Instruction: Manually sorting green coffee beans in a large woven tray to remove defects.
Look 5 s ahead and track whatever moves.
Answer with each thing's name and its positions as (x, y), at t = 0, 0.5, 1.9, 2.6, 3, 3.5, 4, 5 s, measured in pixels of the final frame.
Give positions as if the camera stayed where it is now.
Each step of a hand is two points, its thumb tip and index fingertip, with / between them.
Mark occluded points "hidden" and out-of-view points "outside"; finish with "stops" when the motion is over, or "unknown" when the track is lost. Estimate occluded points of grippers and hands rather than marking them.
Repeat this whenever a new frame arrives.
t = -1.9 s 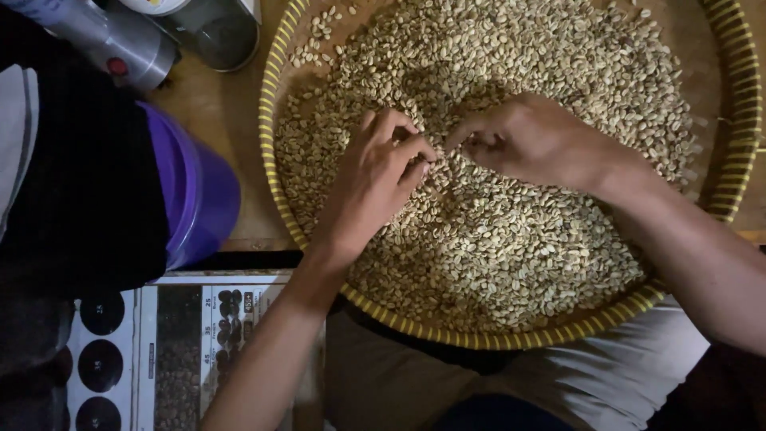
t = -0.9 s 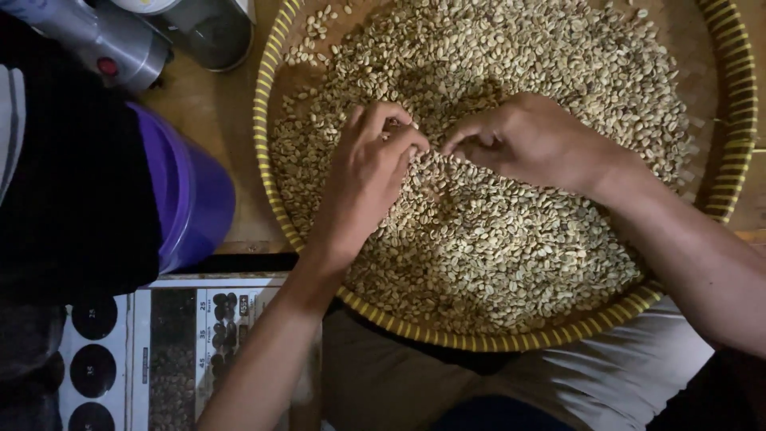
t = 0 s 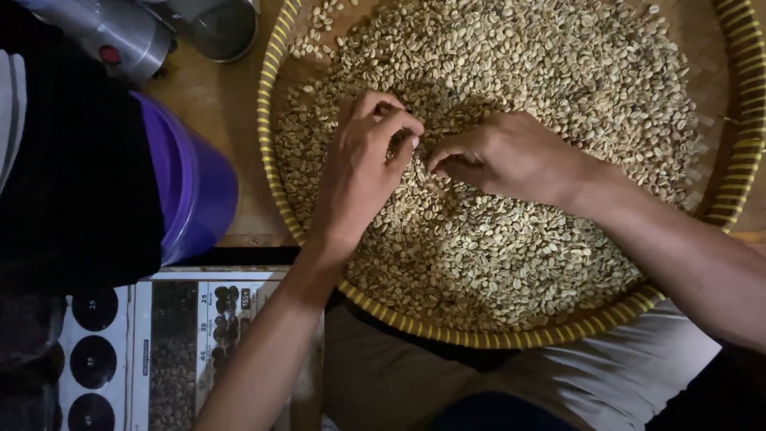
left hand: (410, 140)/(414, 134) (414, 143)/(415, 136) (422, 154)/(420, 130) (399, 140)/(407, 126) (399, 139)/(411, 131) (415, 148)/(416, 139) (418, 153)/(424, 139) (416, 154)/(412, 144)
right hand: (449, 169)/(438, 162) (448, 166)/(439, 152) (470, 151)/(458, 147) (471, 144)/(451, 143) (480, 134)/(456, 131) (481, 144)/(458, 154) (478, 154)/(450, 150) (484, 144)/(472, 154)

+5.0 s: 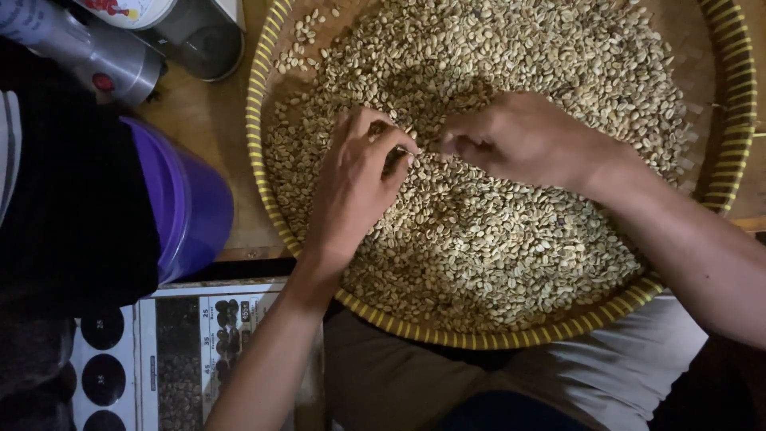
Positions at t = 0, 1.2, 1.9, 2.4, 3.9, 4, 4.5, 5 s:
left hand: (404, 158)/(399, 148) (402, 165)/(405, 153) (424, 172)/(408, 168) (414, 176)/(414, 170) (415, 163)/(412, 152) (408, 152)/(405, 142) (398, 144)/(392, 134) (395, 147)/(406, 131)
right hand: (470, 144)/(459, 155) (463, 133)/(449, 134) (488, 121)/(472, 131) (455, 167)/(443, 143) (465, 116)/(461, 134) (461, 121)/(470, 139) (457, 153)/(461, 145) (482, 100)/(464, 90)

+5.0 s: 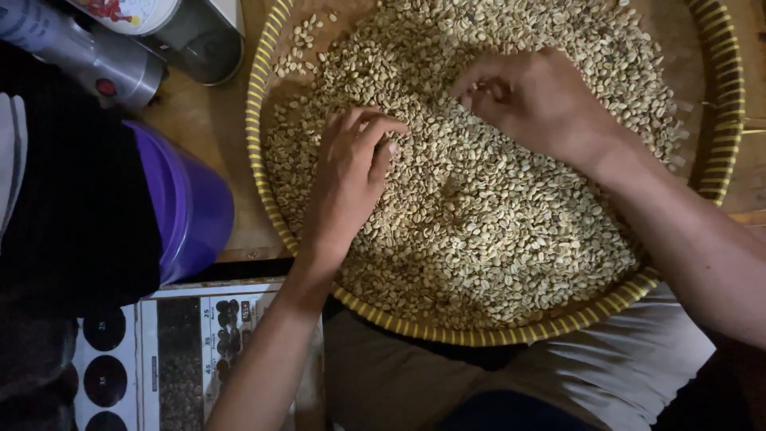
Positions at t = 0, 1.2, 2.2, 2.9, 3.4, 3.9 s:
left hand: (392, 146)/(402, 130) (399, 150)/(404, 127) (433, 180)/(428, 169) (432, 187)/(437, 171) (434, 188)/(432, 176) (435, 193)/(432, 179)
right hand: (477, 98)/(458, 88) (487, 99)/(471, 88) (475, 177)/(457, 162) (476, 182)/(451, 163) (473, 190)/(452, 170) (470, 189)/(451, 175)

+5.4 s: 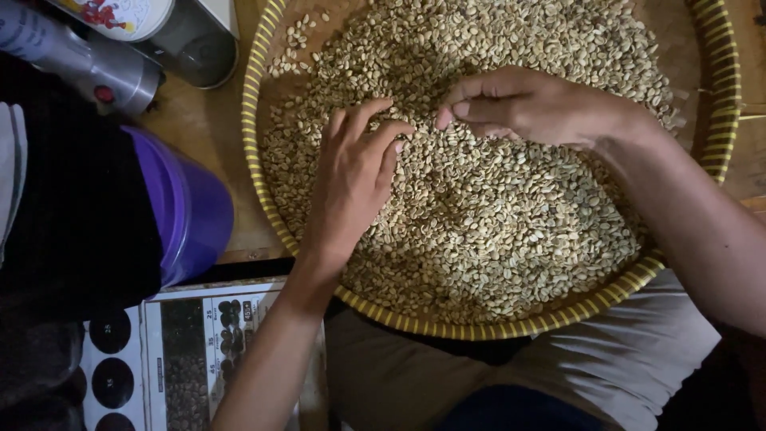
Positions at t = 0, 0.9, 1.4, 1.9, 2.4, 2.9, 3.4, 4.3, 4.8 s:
left hand: (388, 145)/(405, 127) (401, 152)/(401, 132) (400, 153)/(402, 133) (416, 157)/(413, 153) (410, 159)/(410, 150) (443, 179)/(429, 149) (381, 143)/(396, 119) (399, 151)/(397, 138) (404, 164)/(406, 148)
right hand: (469, 114)/(440, 124) (464, 151)/(453, 147) (470, 129)/(449, 132) (484, 91)/(472, 99) (478, 189)/(476, 169) (481, 87)/(481, 88) (470, 127)/(431, 123) (485, 100)/(467, 107) (468, 138)/(451, 134)

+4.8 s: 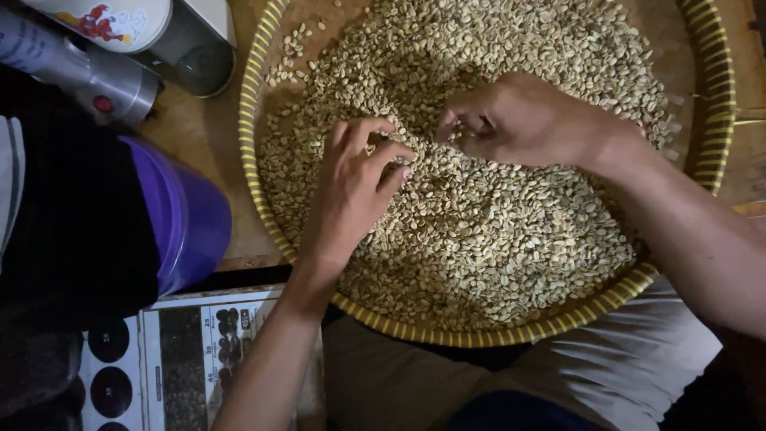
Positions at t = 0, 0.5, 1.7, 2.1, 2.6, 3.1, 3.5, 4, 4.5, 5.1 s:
left hand: (402, 170)/(403, 154) (403, 170)/(404, 154) (403, 169)/(405, 157) (402, 168)/(405, 156) (404, 169)/(406, 157) (404, 169)/(407, 157) (427, 184)/(426, 178) (440, 205)/(439, 178) (410, 167)/(407, 165) (413, 154)/(401, 138)
right hand: (464, 145)/(447, 140) (446, 181)/(435, 167) (454, 180)/(438, 155) (449, 182)/(435, 158) (450, 180)/(438, 153) (444, 175)/(436, 157) (454, 99)/(469, 133) (457, 86)/(490, 117) (447, 172)/(457, 162) (451, 196)/(449, 168)

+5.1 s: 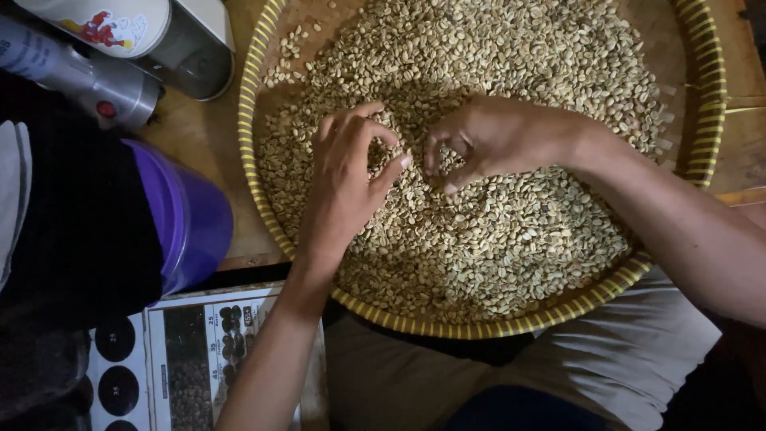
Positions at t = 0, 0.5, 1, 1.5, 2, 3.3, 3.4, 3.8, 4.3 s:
left hand: (406, 155)/(394, 139) (375, 145)/(377, 134) (386, 150)/(387, 141) (386, 153)/(386, 142) (389, 153)/(387, 144) (401, 163)/(406, 145) (393, 172)/(413, 157) (384, 164)/(393, 153) (384, 165)/(396, 147)
right hand: (444, 195)/(443, 168) (443, 147)/(431, 132) (438, 175)/(425, 151) (441, 162)/(443, 148) (443, 175)/(432, 151) (471, 123)/(441, 134) (459, 143)/(456, 160) (449, 120)/(439, 126) (430, 141)/(424, 139)

